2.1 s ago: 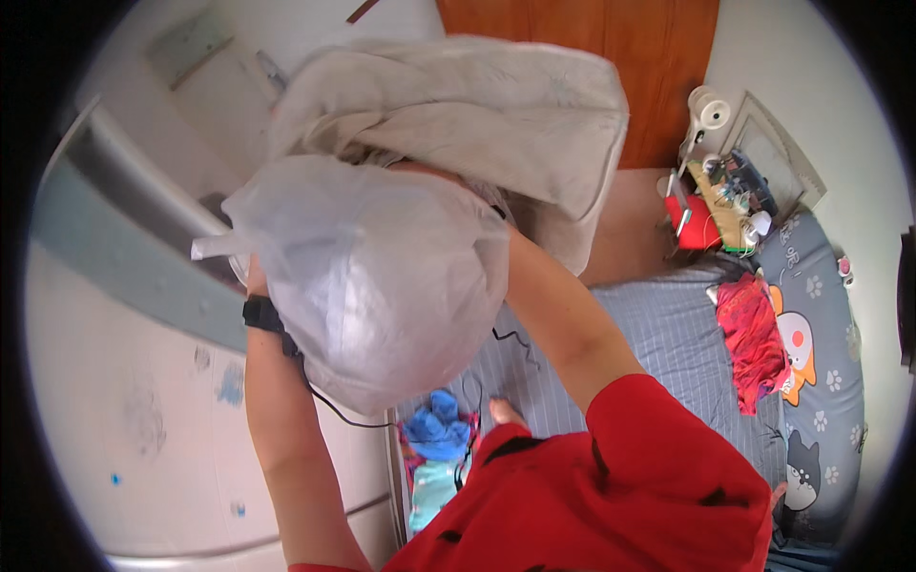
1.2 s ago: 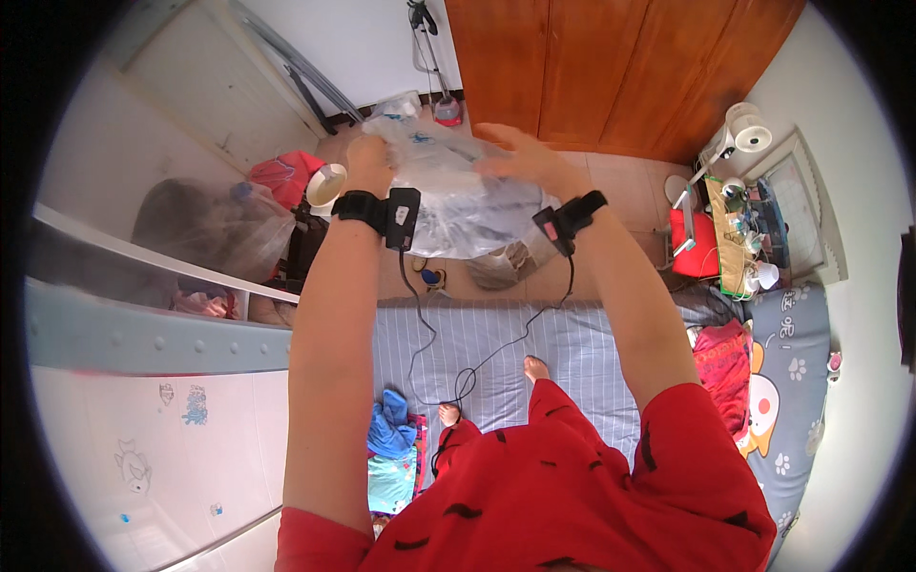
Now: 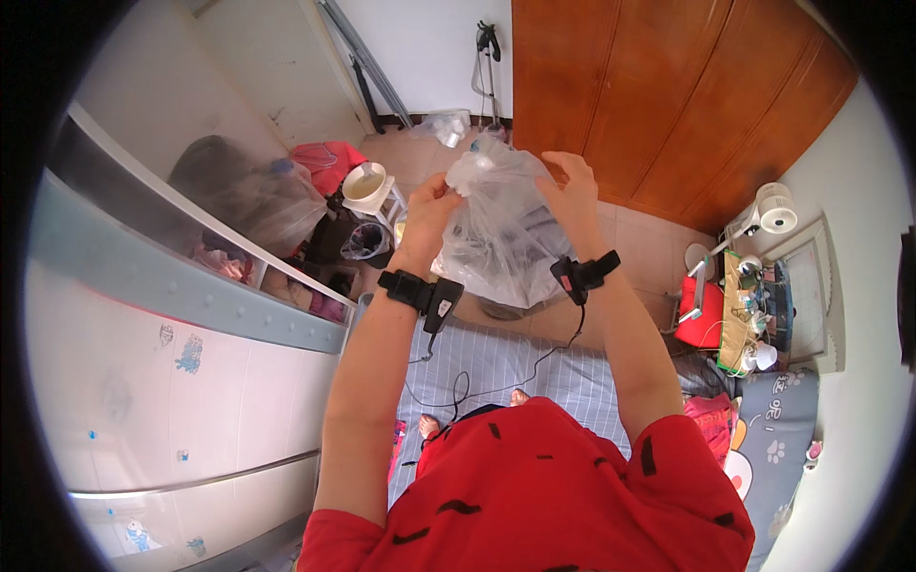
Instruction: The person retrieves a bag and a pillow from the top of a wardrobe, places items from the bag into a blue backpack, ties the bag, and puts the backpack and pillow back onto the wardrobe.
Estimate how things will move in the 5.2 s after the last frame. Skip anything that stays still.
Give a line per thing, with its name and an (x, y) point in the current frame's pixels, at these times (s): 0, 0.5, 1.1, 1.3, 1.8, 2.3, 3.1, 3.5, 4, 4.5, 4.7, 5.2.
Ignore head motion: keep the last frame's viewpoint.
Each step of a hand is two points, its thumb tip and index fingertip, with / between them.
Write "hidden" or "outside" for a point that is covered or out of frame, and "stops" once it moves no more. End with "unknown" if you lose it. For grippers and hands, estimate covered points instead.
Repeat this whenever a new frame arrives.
translucent plastic shopping bag: (498, 229) (477, 272) (468, 306) (457, 310) (385, 311) (332, 307) (339, 297) (370, 286) (400, 304) (439, 244) (457, 234) (461, 237)
silver-gray fabric cover with cartoon print: (501, 243) (475, 290) (467, 318) (456, 320) (379, 323) (329, 319) (343, 313) (370, 277) (401, 298) (431, 263) (448, 271) (468, 264)
left hand: (461, 194)/(465, 178) (473, 253)/(469, 221) (457, 263)/(451, 246) (447, 271)/(440, 256) (375, 273)/(374, 263) (318, 279)/(320, 272) (274, 274)/(275, 265) (293, 258)/(304, 249) (352, 243)/(372, 218) (381, 220)/(410, 194) (401, 223)/(430, 199) (417, 187)/(430, 168)
right hand: (539, 173)/(546, 155) (490, 225)/(485, 221) (464, 262)/(462, 250) (464, 268)/(457, 251) (400, 225)/(398, 229) (378, 207)/(371, 214) (405, 238)/(407, 230) (465, 292)/(471, 286) (472, 353)/(477, 341) (428, 278)/(443, 255) (445, 266)/(470, 236) (457, 242)/(469, 227)

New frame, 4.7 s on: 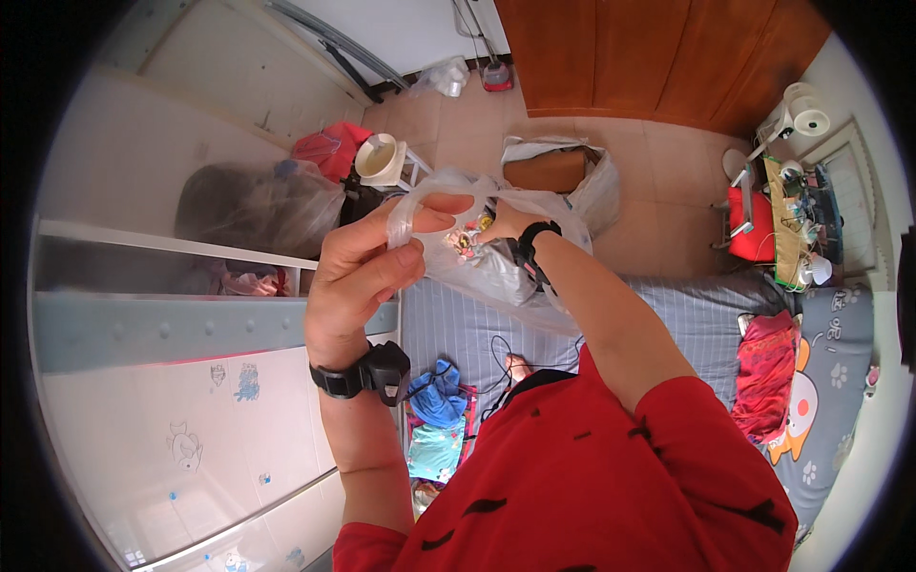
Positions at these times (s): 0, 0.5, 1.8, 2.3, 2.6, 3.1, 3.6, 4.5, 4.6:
translucent plastic shopping bag: (487, 260) (491, 239) (455, 251) (410, 257) (363, 261) (329, 311) (376, 339) (399, 205) (408, 199)
silver-gray fabric cover with cartoon print: (484, 250) (503, 238) (510, 115) (492, 122) (474, 160) (411, 167) (395, 183) (581, 121) (592, 120)
left hand: (411, 264)/(439, 224) (420, 191)/(430, 160) (357, 275)/(360, 272) (339, 268)/(329, 256) (364, 227)/(321, 196) (338, 206)/(323, 188) (312, 230)/(320, 219) (511, 183)/(524, 124) (514, 181)/(526, 118)
right hand: (479, 248)/(499, 205) (486, 218)/(495, 196) (564, 116)/(557, 106) (548, 158)/(548, 131) (527, 143)/(523, 133) (453, 175)/(458, 150) (477, 186)/(476, 153) (585, 138)/(591, 117) (599, 136)/(604, 116)

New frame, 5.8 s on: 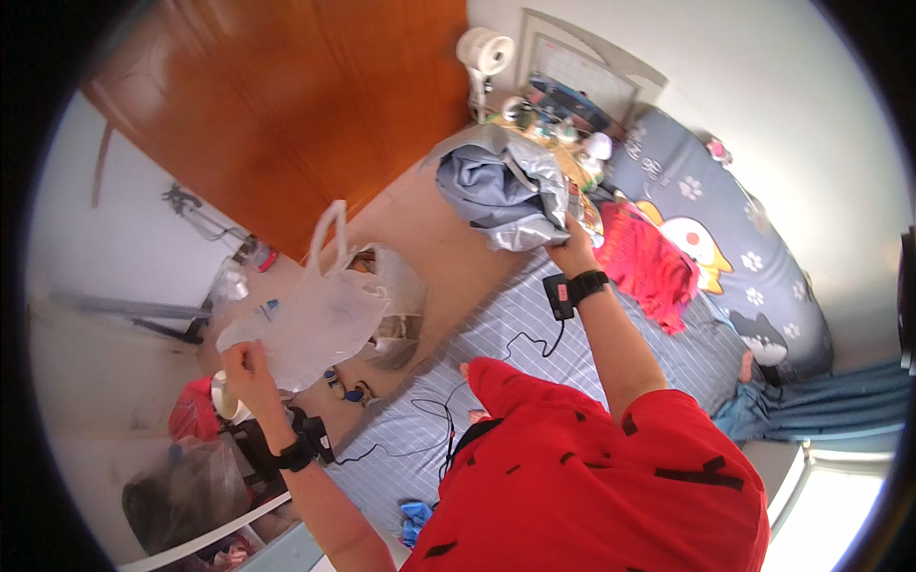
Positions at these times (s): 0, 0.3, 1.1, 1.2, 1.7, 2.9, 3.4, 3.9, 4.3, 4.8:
translucent plastic shopping bag: (308, 322) (366, 310) (607, 166) (611, 157) (601, 149) (606, 79) (626, 75) (630, 68) (626, 63) (587, 55)
silver-gray fabric cover with cartoon print: (512, 186) (534, 200) (685, 209) (684, 218) (690, 158) (691, 124) (678, 125) (675, 121) (679, 131) (679, 131)
left hand: (253, 345)/(248, 348) (265, 345)/(261, 344) (576, 149)/(562, 161) (578, 130)/(565, 143) (550, 115)/(540, 125) (583, 50)/(579, 56) (607, 43)/(603, 46) (611, 35)/(607, 39) (604, 32)/(598, 37) (578, 58)/(576, 50)
right hand: (547, 229)/(550, 211) (599, 216)/(587, 212) (717, 205)/(712, 206) (716, 210)/(713, 212) (706, 177)/(717, 169) (699, 113)/(698, 118) (692, 110)/(688, 117) (694, 105)/(690, 115) (678, 103)/(667, 117) (615, 70)/(603, 71)

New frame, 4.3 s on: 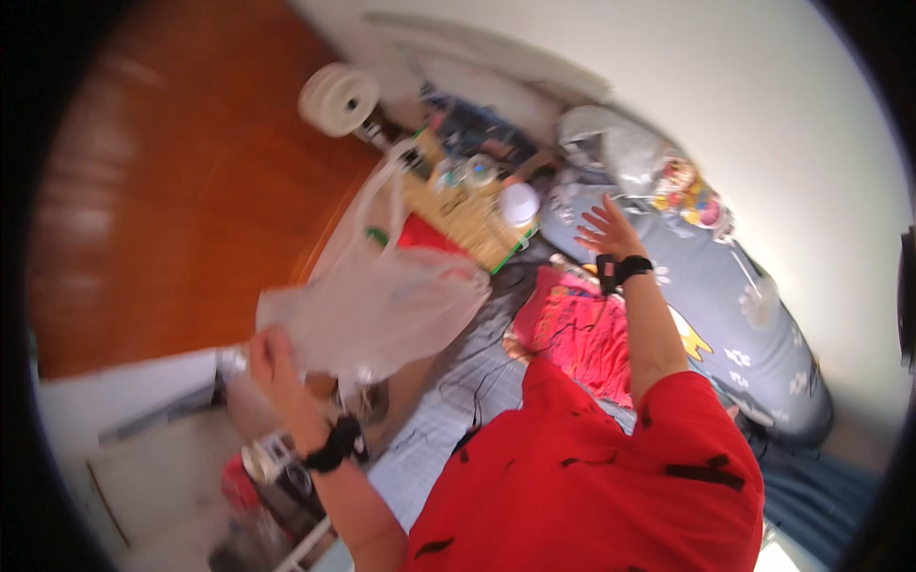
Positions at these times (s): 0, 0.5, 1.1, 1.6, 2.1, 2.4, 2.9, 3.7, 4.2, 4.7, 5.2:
translucent plastic shopping bag: (379, 307) (349, 316) (359, 341) (299, 361) (298, 404) (339, 465) (378, 530) outside outside outside outside
left hand: (273, 340)/(280, 340) (268, 458)/(258, 453) (295, 512)/(259, 503) (267, 534)/(261, 532) (307, 571)/(301, 571) outside outside outside outside outside outside
right hand: (606, 196)/(590, 210) (387, 286)/(375, 282) (262, 428)/(256, 421) (230, 494)/(218, 502) (258, 528)/(254, 534) (272, 569)/outside outside outside outside outside outside

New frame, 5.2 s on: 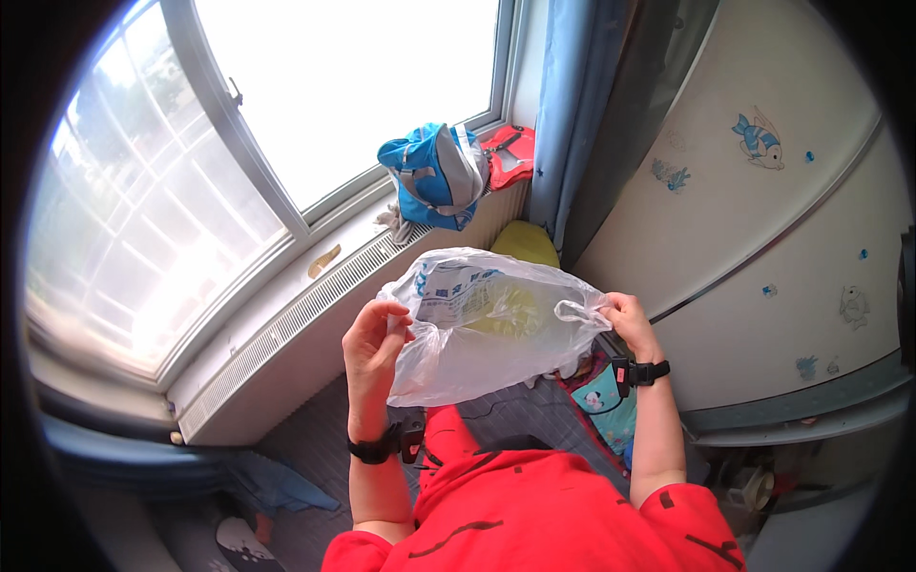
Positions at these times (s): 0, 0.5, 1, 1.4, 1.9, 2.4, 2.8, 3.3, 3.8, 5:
translucent plastic shopping bag: (484, 322) (386, 275) (336, 272) (334, 291) (334, 291) (334, 291) (315, 293) (314, 287) (319, 277) (392, 224)
blue and white backpack: (435, 176) (435, 176) (435, 176) (435, 176) (433, 171) (439, 184) (438, 180) (441, 180) (446, 181) (520, 182)
left hand: (401, 327)/(405, 312) (290, 204)/(290, 190) (314, 166)/(314, 152) (358, 153)/(352, 132) (398, 161)/(389, 145) (373, 171)/(374, 152) (319, 173)/(317, 160) (296, 162)/(297, 152) (296, 156)/(300, 153) (411, 129)/(414, 129)
right hand: (597, 311)/(592, 311) (453, 214)/(454, 215) (471, 137)/(477, 153) (476, 122)/(477, 142) (443, 113)/(459, 134) (423, 150)/(435, 155) (423, 146)/(431, 156) (436, 149)/(446, 156) (452, 144)/(459, 151) (530, 103)/(539, 95)

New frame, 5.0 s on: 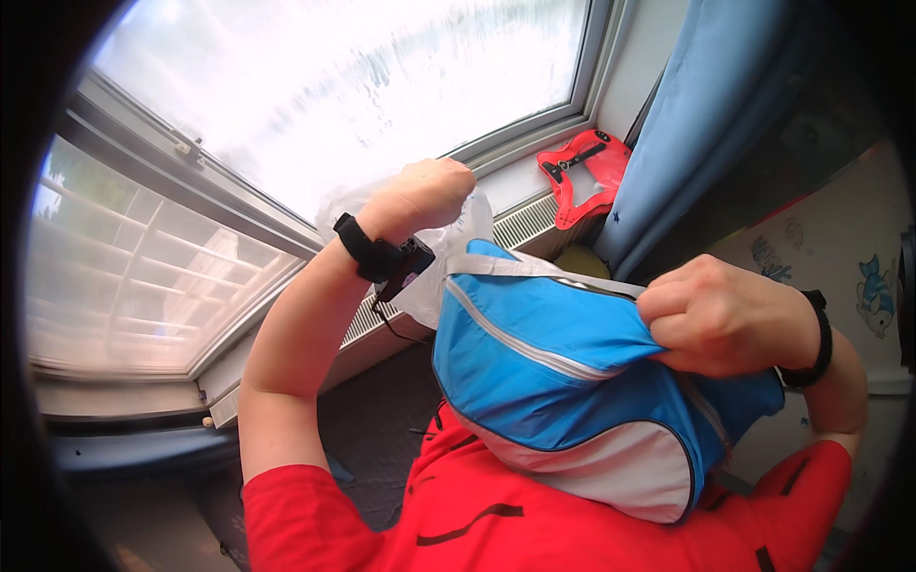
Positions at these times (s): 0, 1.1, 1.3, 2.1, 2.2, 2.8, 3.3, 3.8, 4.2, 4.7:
translucent plastic shopping bag: (437, 243) (441, 200) (447, 201) (394, 240) (397, 236) (400, 232) (428, 230) (442, 230) (431, 246) (463, 244)
blue and white backpack: (594, 379) (587, 384) (569, 385) (527, 327) (517, 321) (462, 297) (471, 229) (455, 218) (449, 203) (406, 214)
left hand: (443, 206)/(450, 199) (399, 270)/(421, 242) (414, 267)/(441, 243) (376, 348)/(394, 328) (369, 326)/(388, 308) (325, 332)/(337, 321) (381, 318)/(390, 309) (375, 316)/(379, 310) (333, 279)/(338, 279) (352, 234)/(349, 204)
right hand: (663, 348)/(690, 340) (641, 381)/(662, 371) (623, 385)/(647, 373) (551, 283)/(570, 278) (526, 283)/(544, 275) (455, 233)/(481, 224) (460, 152)/(474, 168) (459, 147)/(466, 160) (453, 154)/(455, 157) (392, 219)/(409, 233)

